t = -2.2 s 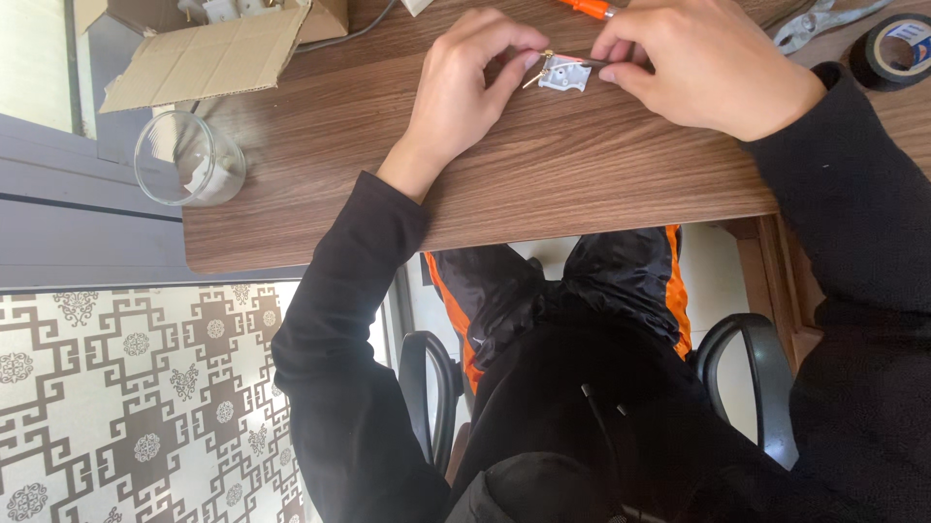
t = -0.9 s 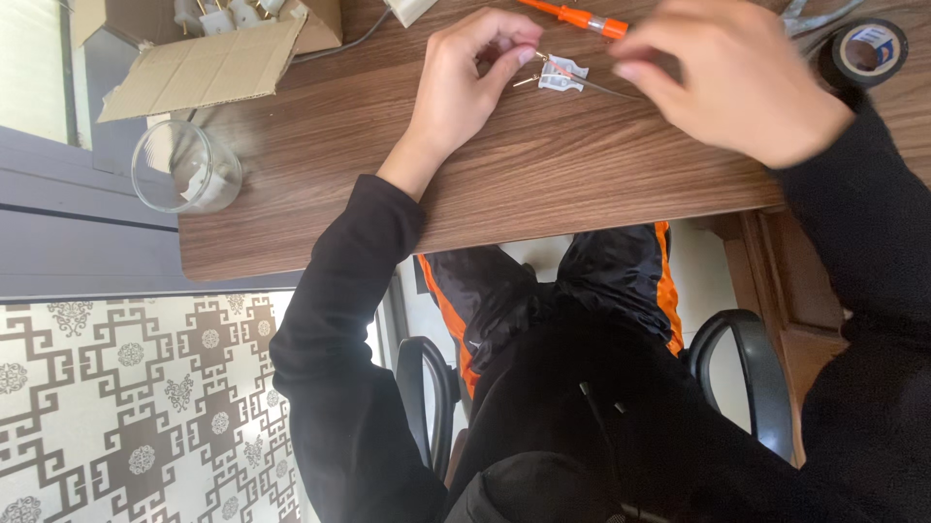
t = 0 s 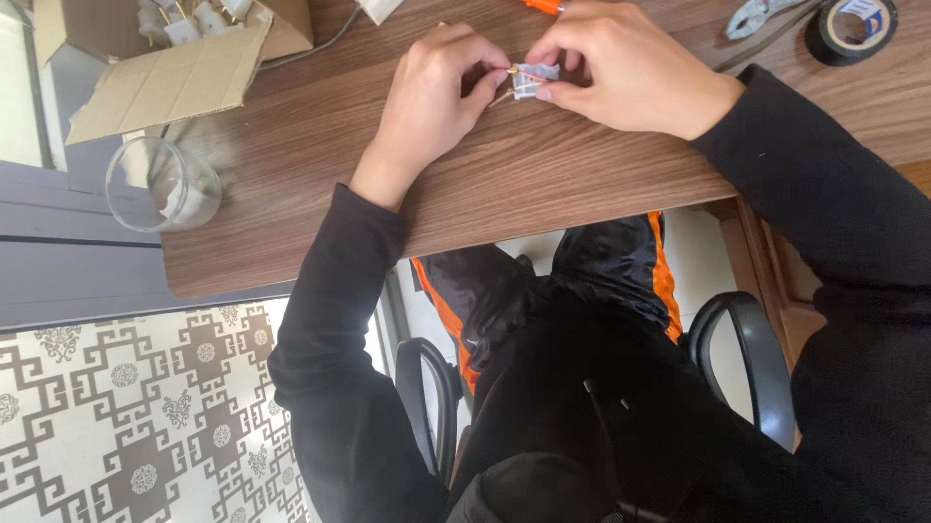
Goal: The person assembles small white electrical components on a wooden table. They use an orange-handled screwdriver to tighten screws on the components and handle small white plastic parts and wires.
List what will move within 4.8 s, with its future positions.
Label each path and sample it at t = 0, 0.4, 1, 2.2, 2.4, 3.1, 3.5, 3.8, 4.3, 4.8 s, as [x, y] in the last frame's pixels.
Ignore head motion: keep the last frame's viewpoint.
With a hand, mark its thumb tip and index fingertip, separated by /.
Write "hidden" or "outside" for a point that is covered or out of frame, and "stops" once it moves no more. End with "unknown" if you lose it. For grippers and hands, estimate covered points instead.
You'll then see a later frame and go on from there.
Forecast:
grey cord with brass pins: [532, 78] [532, 78] [551, 70] [566, 54] [566, 61] [551, 61] [544, 66] [521, 73] [521, 71] [703, 35]
left hand: [498, 70]/[500, 75] [501, 72]/[504, 78] [501, 57]/[504, 63] [516, 58]/[517, 44] [506, 52]/[516, 45] [543, 92]/[537, 84] [536, 100]/[527, 85] [539, 101]/[520, 67] [535, 93]/[518, 70] [527, 93]/[518, 86]
right hand: [539, 90]/[534, 72] [544, 81]/[535, 77] [566, 83]/[566, 64] [587, 38]/[564, 51] [586, 43]/[563, 60] [571, 51]/[562, 58] [557, 62]/[558, 59] [555, 62]/[559, 65] [557, 64]/[560, 70] [556, 67]/[554, 72]

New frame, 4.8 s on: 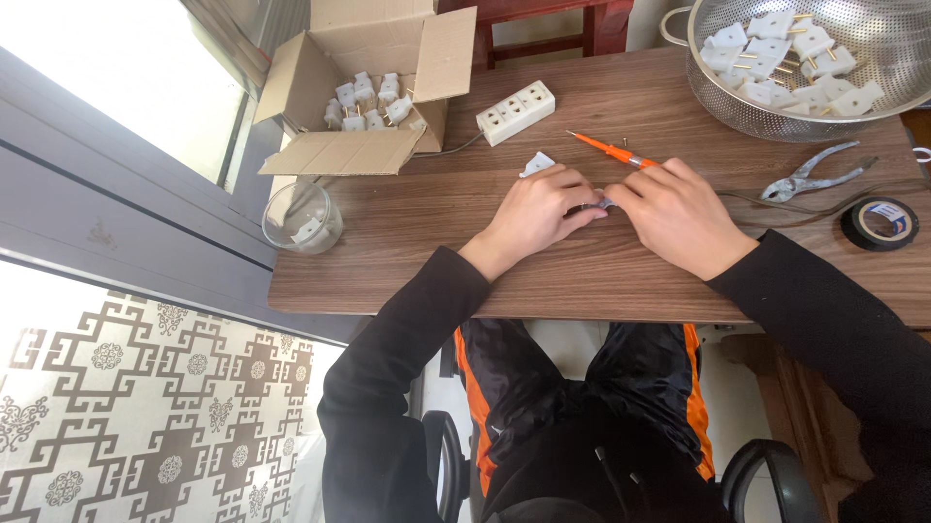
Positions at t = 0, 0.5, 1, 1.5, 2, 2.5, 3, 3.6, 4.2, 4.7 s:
grey cord with brass pins: [745, 198] [738, 201] [735, 201] [729, 201] stops
left hand: [600, 212]/[594, 206] [597, 214]/[595, 201] [574, 200]/[577, 195] [573, 198]/[573, 198] [575, 196]/[573, 198] [571, 196]/[575, 194] [574, 196]/[576, 196] [579, 206]/[581, 206] stops
right hand: [624, 199]/[622, 203] [610, 202]/[608, 197] [604, 211]/[604, 201] [594, 214]/[604, 201] [594, 211]/[602, 202] [594, 213]/[588, 195] stops

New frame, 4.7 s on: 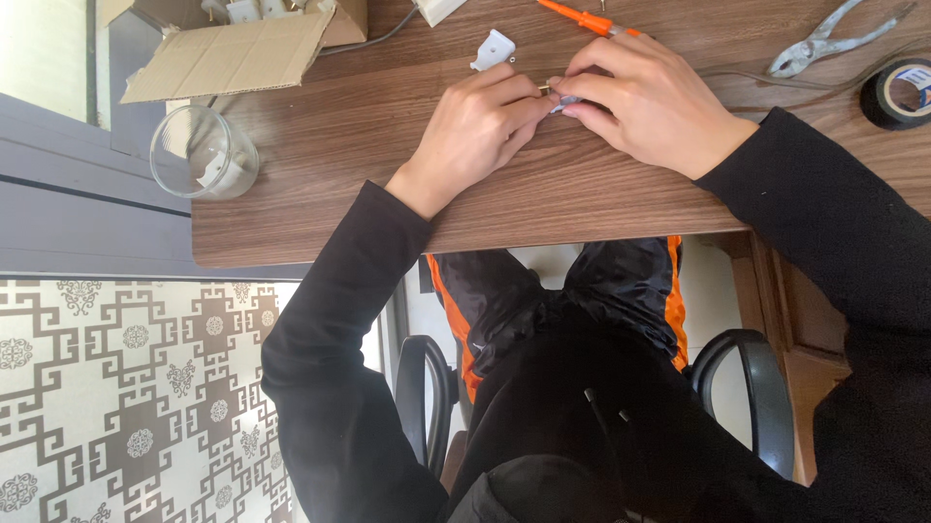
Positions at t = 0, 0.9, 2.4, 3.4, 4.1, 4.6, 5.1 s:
grey cord with brass pins: [730, 74] [731, 71] [767, 66] [760, 67] [761, 67] [794, 76] [760, 70]
left hand: [543, 105]/[555, 102] [551, 112]/[548, 110] [549, 115]/[534, 121] [545, 114]/[546, 116] [547, 114]/[540, 120] stops
right hand: [567, 107]/[560, 90] [568, 109]/[559, 90] [606, 89]/[604, 92] [595, 95]/[595, 94] [597, 97]/[598, 96] [537, 56]/[528, 54] [517, 61]/[493, 51]

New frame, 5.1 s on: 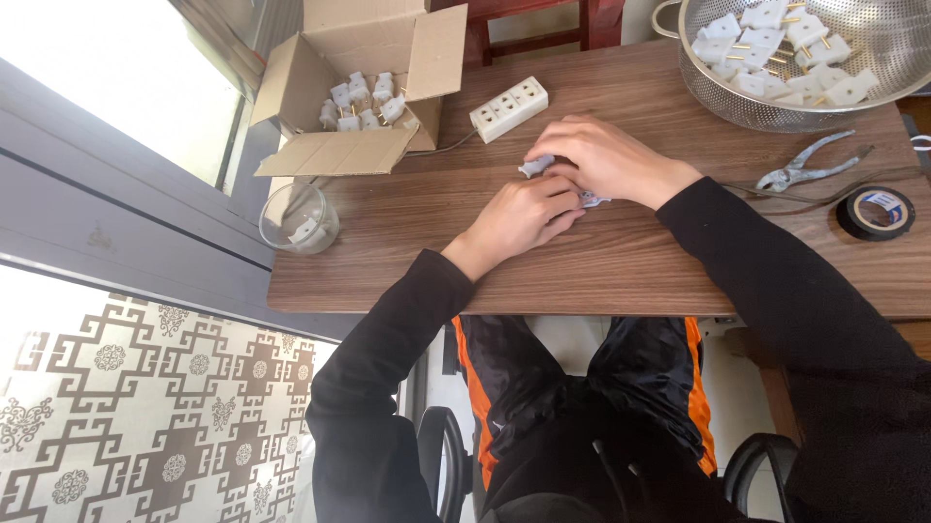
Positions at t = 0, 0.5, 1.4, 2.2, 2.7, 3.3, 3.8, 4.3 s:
white plug housing cover: [535, 166] [537, 164] [542, 162] [640, 235] [643, 235] [598, 184] [596, 194] [598, 194]
grey cord with brass pins: [745, 189] [745, 188] [743, 188] [689, 185] [686, 187] [740, 189] [719, 185] [720, 185]
right hand: [552, 172]/[534, 164] [551, 171]/[540, 157] [552, 162]/[545, 149] [633, 249]/[661, 241] [688, 246]/[631, 235] [603, 199]/[594, 176] [598, 200]/[595, 193] [597, 201]/[598, 193]

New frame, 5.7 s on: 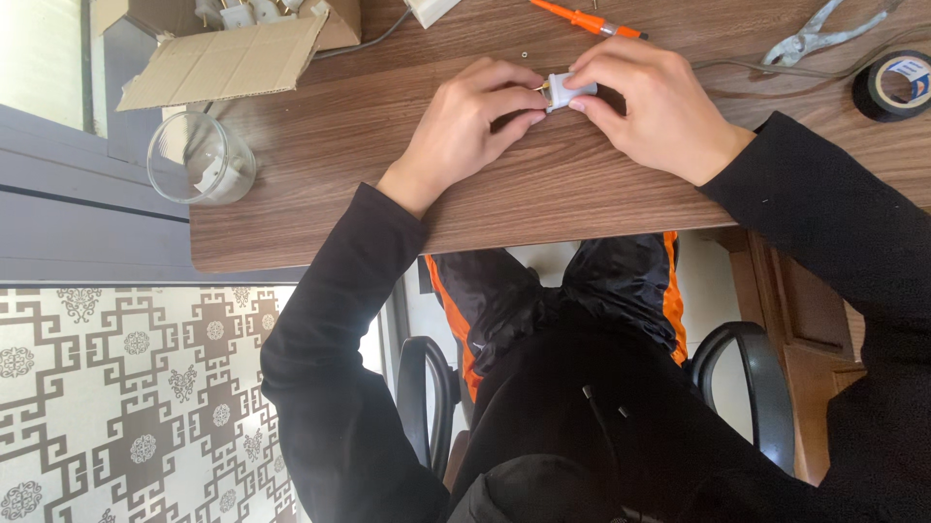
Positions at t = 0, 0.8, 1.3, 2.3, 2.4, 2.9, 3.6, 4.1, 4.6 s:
white plug housing base: [567, 96] [560, 97] [559, 98] [560, 90] [560, 87] [517, 37] [467, 40] [475, 51] [521, 23]
white plug housing cover: [569, 89] [560, 89] [559, 91] [560, 84] [560, 81] [515, 31] [467, 35] [474, 46] [521, 16]
grey cord with brass pins: [724, 61] [723, 63] [724, 64] [723, 55] [725, 55] [705, 20] [534, 46] [536, 59] [724, 46]
left hand: [544, 113]/[546, 107] [544, 108]/[543, 106] [547, 114]/[541, 85] [567, 106]/[550, 76] [568, 108]/[550, 72] [515, 36]/[505, 4] [461, 39]/[466, 11] [473, 51]/[475, 25] [524, 22]/outside
right hand: [571, 98]/[570, 90] [566, 97]/[560, 89] [563, 101]/[553, 90] [570, 81]/[575, 79] [570, 79]/[576, 79] [523, 40]/[524, 29] [537, 34]/[532, 38] [524, 58]/[528, 52] [540, 29]/[546, 29]

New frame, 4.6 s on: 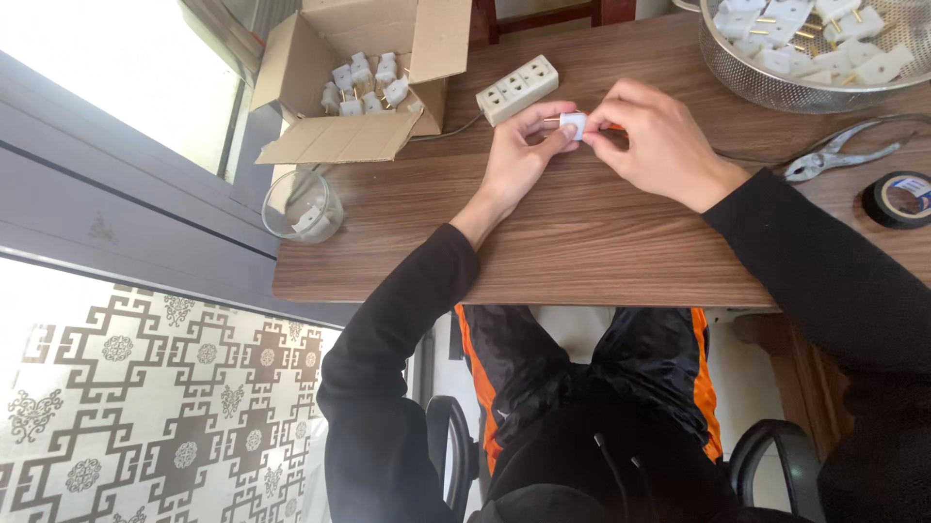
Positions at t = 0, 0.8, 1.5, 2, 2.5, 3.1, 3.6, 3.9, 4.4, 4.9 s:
white plug housing base: [573, 129] [573, 142] [580, 144] [579, 145] [577, 146] [578, 149] [580, 151] [578, 152] [579, 154] [588, 151]
white plug housing cover: [573, 125] [573, 140] [580, 140] [579, 143] [577, 142] [578, 146] [580, 148] [579, 149] [579, 151] [588, 148]
grey cord with brass pins: [742, 158] [733, 149] [729, 154] [738, 154] [740, 154] [636, 150] [643, 156] [643, 158] [642, 159] [628, 154]
small metal screw: [631, 120] [631, 120] [631, 120] [631, 120] [631, 120] [631, 120] [631, 120] [622, 123] [608, 129] [594, 134]
left hand: [575, 129]/[578, 109] [569, 139]/[576, 120] [573, 142]/[581, 122] [575, 141]/[581, 123] [575, 140]/[580, 126] [576, 155]/[576, 124] [575, 156]/[583, 130] [575, 156]/[583, 129] [575, 159]/[583, 136] [579, 157]/[591, 140]
right hand: [588, 135]/[593, 135] [591, 128]/[581, 131] [578, 141]/[586, 134] [587, 129]/[585, 133] [587, 136]/[584, 135] [616, 98]/[613, 99] [644, 127]/[643, 126] [641, 120]/[632, 122] [629, 125]/[621, 128] [595, 140]/[592, 133]

